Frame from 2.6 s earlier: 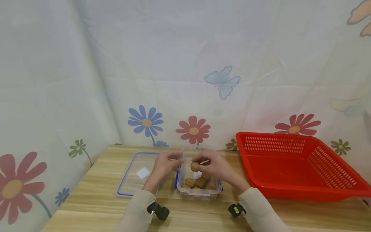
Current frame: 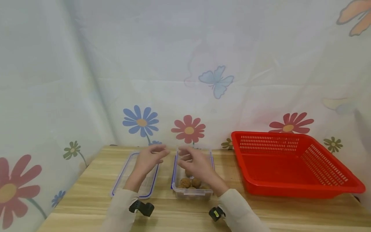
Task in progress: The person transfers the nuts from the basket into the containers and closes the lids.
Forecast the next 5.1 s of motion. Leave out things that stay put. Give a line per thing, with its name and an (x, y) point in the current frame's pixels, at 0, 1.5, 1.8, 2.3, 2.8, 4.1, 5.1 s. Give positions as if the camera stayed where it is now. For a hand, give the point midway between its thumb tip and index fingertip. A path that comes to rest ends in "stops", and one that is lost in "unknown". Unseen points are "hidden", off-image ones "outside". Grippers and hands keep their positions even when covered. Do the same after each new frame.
clear plastic lid with blue seal: (137, 174) (137, 174) (137, 174) (137, 174) (133, 172) (145, 156) (176, 151)
left hand: (164, 147) (125, 156) (124, 160) (120, 168) (116, 165) (126, 149) (155, 143)
right hand: (174, 154) (148, 162) (149, 167) (150, 171) (150, 168) (164, 151) (194, 145)

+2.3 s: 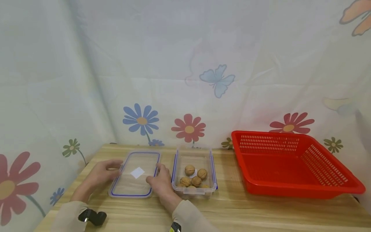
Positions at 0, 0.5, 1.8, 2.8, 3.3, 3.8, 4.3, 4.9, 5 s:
clear plastic lid with blue seal: (137, 173) (133, 171) (145, 155) (177, 150) (188, 150) (193, 151) (195, 146) (195, 138) (195, 138)
left hand: (120, 166) (116, 164) (126, 147) (155, 142) (165, 142) (169, 143) (170, 142) stops
right hand: (150, 169) (150, 167) (164, 150) (195, 144) (205, 144) (211, 143) stops

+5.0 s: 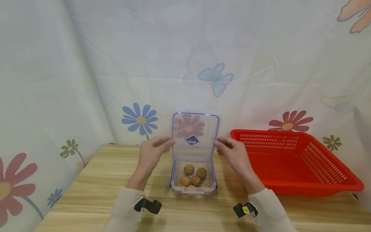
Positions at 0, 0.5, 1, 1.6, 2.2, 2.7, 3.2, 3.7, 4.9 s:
clear plastic lid with blue seal: (194, 137) (194, 143) (194, 147) (194, 153) (194, 159) (193, 161) (194, 163) stops
left hand: (170, 139) (171, 138) (172, 138) (173, 144) (174, 149) (174, 151) (174, 154) stops
right hand: (210, 140) (211, 139) (211, 137) (209, 143) (206, 149) (206, 151) (205, 153) stops

